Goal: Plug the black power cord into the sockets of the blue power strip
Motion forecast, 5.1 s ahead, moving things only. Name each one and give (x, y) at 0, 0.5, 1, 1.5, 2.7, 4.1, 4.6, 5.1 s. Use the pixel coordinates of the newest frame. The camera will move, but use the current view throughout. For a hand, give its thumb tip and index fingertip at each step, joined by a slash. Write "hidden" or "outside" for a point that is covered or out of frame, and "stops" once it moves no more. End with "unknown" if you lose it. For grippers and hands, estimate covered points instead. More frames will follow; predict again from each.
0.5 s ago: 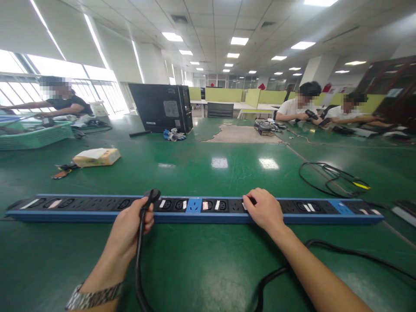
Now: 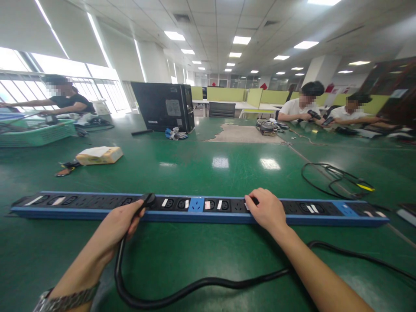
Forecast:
black power cord with plug: (149, 200) (153, 203) (155, 203) (178, 190) (296, 203) (336, 207) (333, 205) (339, 206)
left hand: (147, 201)/(144, 217) (151, 203)/(148, 218) (150, 203)/(148, 215) (174, 195)/(179, 208) (212, 210)/(212, 198) (209, 208)/(206, 196) stops
right hand: (248, 196)/(251, 203) (248, 197)/(251, 203) (249, 196)/(251, 203) (249, 194)/(249, 199) (300, 198)/(292, 198) (337, 201)/(335, 203) (330, 204)/(330, 206) unknown

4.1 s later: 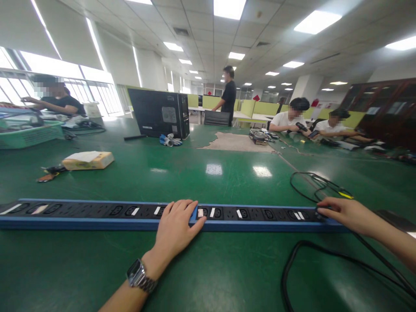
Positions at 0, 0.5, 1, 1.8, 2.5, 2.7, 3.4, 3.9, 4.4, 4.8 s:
black power cord with plug: (320, 213) (318, 212) (323, 213) (331, 214) (320, 213) (319, 213) (303, 208) (287, 210) (285, 211) (268, 209)

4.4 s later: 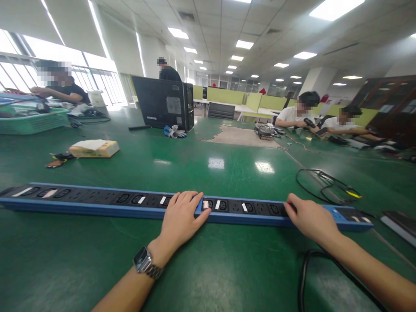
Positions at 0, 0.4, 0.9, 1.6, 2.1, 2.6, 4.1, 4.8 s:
black power cord with plug: (291, 207) (274, 204) (239, 205) (236, 205) (235, 205) (234, 207) (194, 202) (194, 204)
left hand: (208, 208)/(204, 195) (208, 208)/(205, 195) (208, 209)/(205, 195) (208, 209)/(209, 205) (244, 241)/(248, 242) (241, 209)/(247, 220) (192, 203)/(193, 218) (194, 208)/(197, 221)
right hand: (286, 203)/(289, 208) (272, 193)/(276, 199) (239, 193)/(242, 199) (235, 195)/(237, 197) (232, 198)/(236, 199) (243, 190)/(247, 198) stops

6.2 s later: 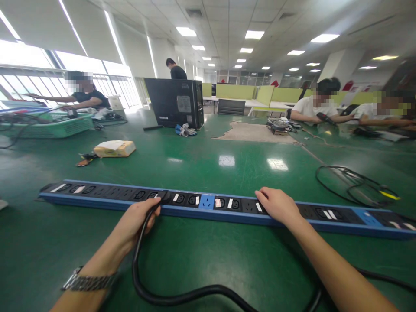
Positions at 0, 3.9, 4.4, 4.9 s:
black power cord with plug: (163, 197) (58, 164) (162, 196) (179, 196)
left hand: (162, 197)/(158, 213) (59, 173)/(61, 183) (159, 197)/(160, 207) unknown

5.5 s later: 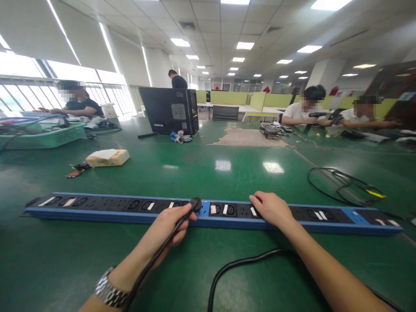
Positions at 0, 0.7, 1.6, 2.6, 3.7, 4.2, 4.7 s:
left hand: (190, 204)/(191, 218) (196, 206)/(201, 219) (204, 208)/(202, 226) (196, 208)/(198, 225) (185, 209)/(199, 201) (182, 215)/(199, 203) (191, 198)/(195, 196)
right hand: (251, 196)/(255, 204) (251, 196)/(255, 204) (251, 196)/(255, 205) (252, 196)/(255, 204) (251, 196)/(255, 204) (251, 196)/(254, 203) (203, 197)/(210, 198)

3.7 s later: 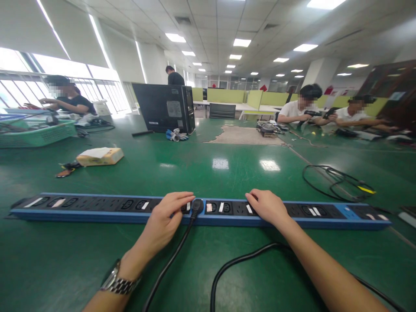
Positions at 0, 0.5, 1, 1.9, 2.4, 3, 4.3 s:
black power cord with plug: (197, 206) (197, 206) (195, 207) (297, 194) (299, 207) (298, 208) (339, 208)
left hand: (181, 208)/(195, 200) (178, 214)/(196, 202) (187, 197)/(192, 194) stops
right hand: (248, 194)/(252, 202) (248, 194)/(251, 201) (199, 195)/(207, 196) (292, 195)/(291, 195) (297, 201)/(297, 205) (293, 206)/(296, 209) (340, 204)/(341, 208)

